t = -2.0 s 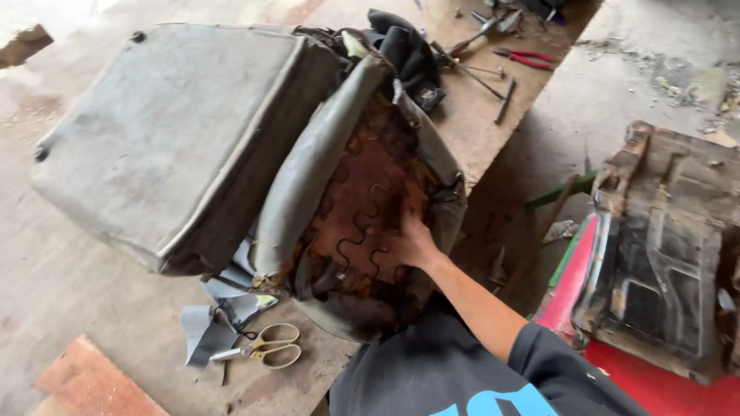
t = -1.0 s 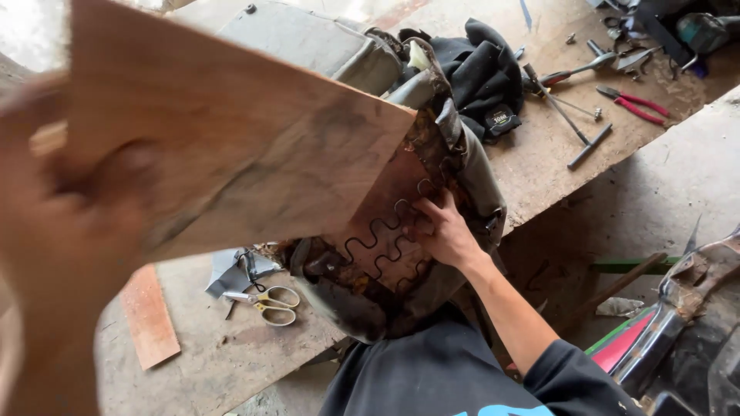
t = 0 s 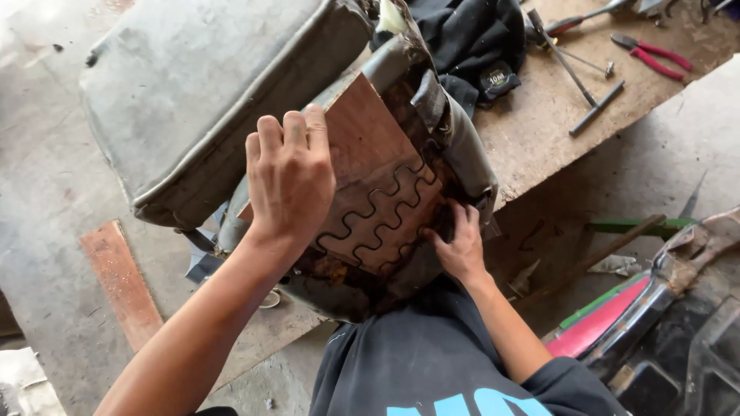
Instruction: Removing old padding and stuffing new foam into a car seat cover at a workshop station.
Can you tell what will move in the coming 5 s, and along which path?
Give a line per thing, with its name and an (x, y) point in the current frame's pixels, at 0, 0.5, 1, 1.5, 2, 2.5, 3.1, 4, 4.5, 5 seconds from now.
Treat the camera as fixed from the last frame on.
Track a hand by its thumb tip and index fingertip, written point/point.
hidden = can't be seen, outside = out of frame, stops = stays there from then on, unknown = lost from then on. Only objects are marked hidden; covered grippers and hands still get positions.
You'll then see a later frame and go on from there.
gray car seat: (318, 116) (302, 127) (299, 134) (299, 133) (308, 131) (303, 130) (288, 148) (296, 133) stops
wide plywood panel: (361, 168) (384, 184) (408, 168) (388, 187) (395, 187) (384, 199) (336, 192) (336, 192) (371, 189) (350, 201)
left hand: (321, 139)/(310, 112) (334, 151)/(334, 143) (351, 155)/(350, 155) (332, 165)/(338, 168) (339, 152)/(350, 164) (335, 180)/(336, 165) (451, 207)/(450, 196) (455, 210)/(450, 206) (319, 223)/(304, 201) (293, 213)/(303, 201)
right hand: (424, 232)/(447, 201) (425, 223)/(451, 205) (430, 222)/(448, 204) (430, 223)/(448, 194) (433, 220)/(446, 185) (438, 228)/(453, 202) (437, 228)/(454, 213) (443, 224)/(454, 203) (409, 201)/(434, 171) (352, 137)/(379, 119)

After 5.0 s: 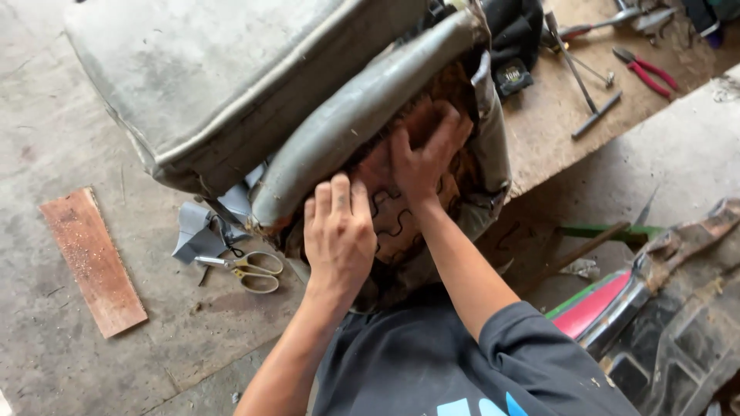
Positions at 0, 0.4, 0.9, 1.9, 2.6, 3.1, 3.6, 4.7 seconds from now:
wide plywood panel: (382, 191) (384, 195) (403, 194) stops
narrow plywood strip: (94, 263) (94, 263) (94, 263) (94, 263) (91, 256) outside (39, 179) (417, 145)
left hand: (352, 197)/(358, 186) (357, 198)/(361, 186) (267, 311)/(246, 300) (281, 309)/(259, 308) (121, 290)/(67, 315) (140, 243)/(106, 236) (16, 130)/(9, 99) (414, 159)/(407, 165)
right hand: (403, 123)/(432, 107) (401, 124)/(432, 108) (503, 161)/(531, 135) (550, 152)/(553, 129) (458, 235)/(472, 221) (402, 243)/(431, 219) (410, 228)/(461, 201) (446, 232)/(458, 211)

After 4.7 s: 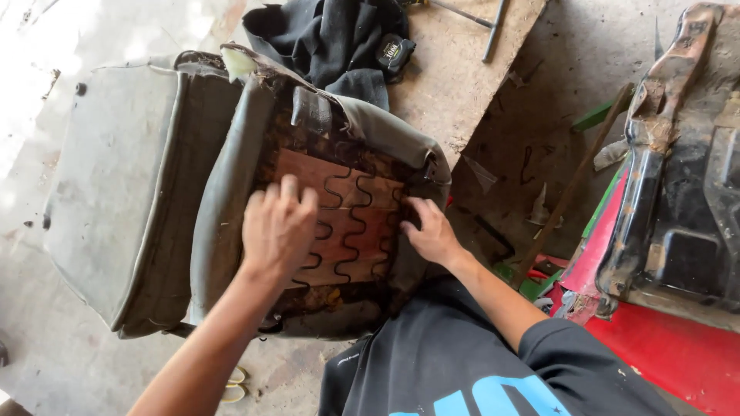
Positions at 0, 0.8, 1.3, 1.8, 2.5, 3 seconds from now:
gray car seat: (237, 196) (237, 196) (237, 196) (237, 196) (233, 178) (105, 166)
left hand: (299, 201)/(296, 209) (263, 240)/(254, 222) (270, 221)/(267, 207) (164, 414)/(167, 392) (115, 325)/(139, 305) outside
right hand: (404, 224)/(405, 199) (371, 256)/(389, 206) (375, 252)/(393, 207) (427, 110)/(423, 103) (190, 32)/(210, 74) outside

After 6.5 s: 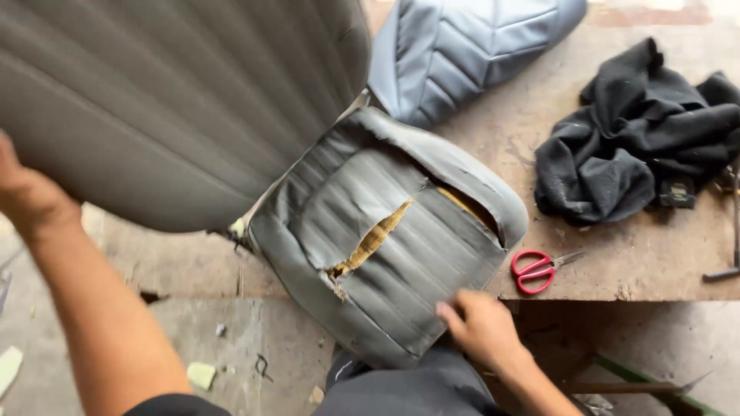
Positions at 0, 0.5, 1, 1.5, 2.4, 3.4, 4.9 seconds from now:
gray car seat: (306, 162) (311, 169) (311, 169) (311, 169) (311, 169) (311, 158) (294, 138)
left hand: outside (386, 243)/(363, 220) (383, 238)/(363, 220) (395, 222)/(369, 201) (396, 223)/(373, 201) (351, 268)/(320, 268) (262, 263)/(249, 282)
right hand: (436, 311)/(453, 303) (394, 254)/(382, 221) (395, 254)/(380, 226) (406, 244)/(388, 213) (442, 191)/(439, 158) (462, 184)/(453, 151) (450, 195)/(451, 206)

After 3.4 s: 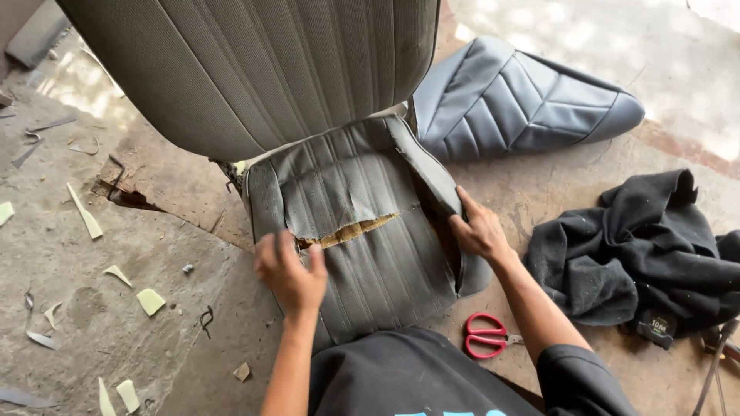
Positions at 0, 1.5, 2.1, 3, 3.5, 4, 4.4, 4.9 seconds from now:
gray car seat: (330, 139) (325, 118) (332, 128) (306, 95) (319, 33) (311, 35) stops
yellow-handled scissors: hidden hidden hidden hidden (234, 124) (293, 145) (247, 151) (189, 158)
blue-gray quilted seat cover: (515, 104) (515, 104) (515, 104) (515, 104) (515, 104) (545, 100) (559, 114) (601, 194)
left hand: (317, 246)/(288, 231) (245, 210)/(226, 223) (230, 232)/(233, 246) (72, 121)/(131, 119) (146, 70)/outside (308, 157)/(296, 145) (293, 153)/(280, 148) (197, 168)/(181, 154)
right hand: (450, 220)/(456, 188) (435, 225)/(434, 237) (436, 217)/(435, 224) (445, 170)/(442, 161) (501, 98)/(475, 92) (427, 152)/(438, 165) (521, 186)/(509, 164) (635, 232)/(691, 244)

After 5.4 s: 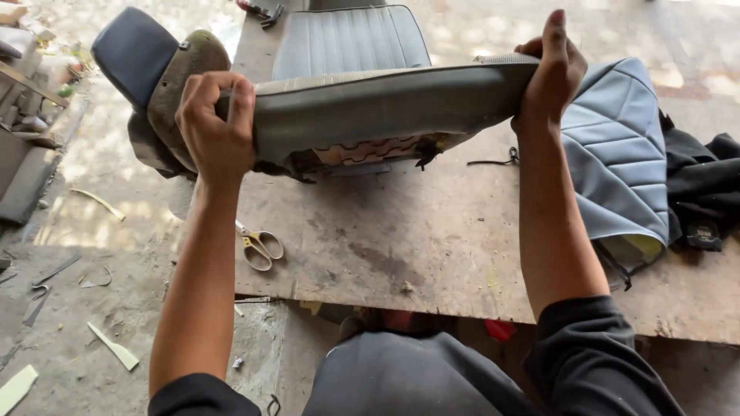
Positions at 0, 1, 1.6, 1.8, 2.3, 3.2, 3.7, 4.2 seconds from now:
gray car seat: (376, 92) (361, 187) (364, 171) (364, 172) (369, 178) (368, 160) (362, 149) (369, 152)
left hand: (240, 80)/(241, 88) (294, 340)/(283, 349) (306, 351)/(273, 336) (297, 344)/(263, 329) (298, 346)/(266, 329) (281, 315)/(254, 309) (250, 239)/(242, 242) (246, 259)/(232, 260)
right hand: (563, 15)/(524, 52) (485, 328)/(490, 301) (456, 300)/(469, 307) (455, 297)/(463, 307) (451, 293)/(459, 311) (457, 273)/(460, 296) (472, 232)/(487, 238) (453, 261)/(477, 254)

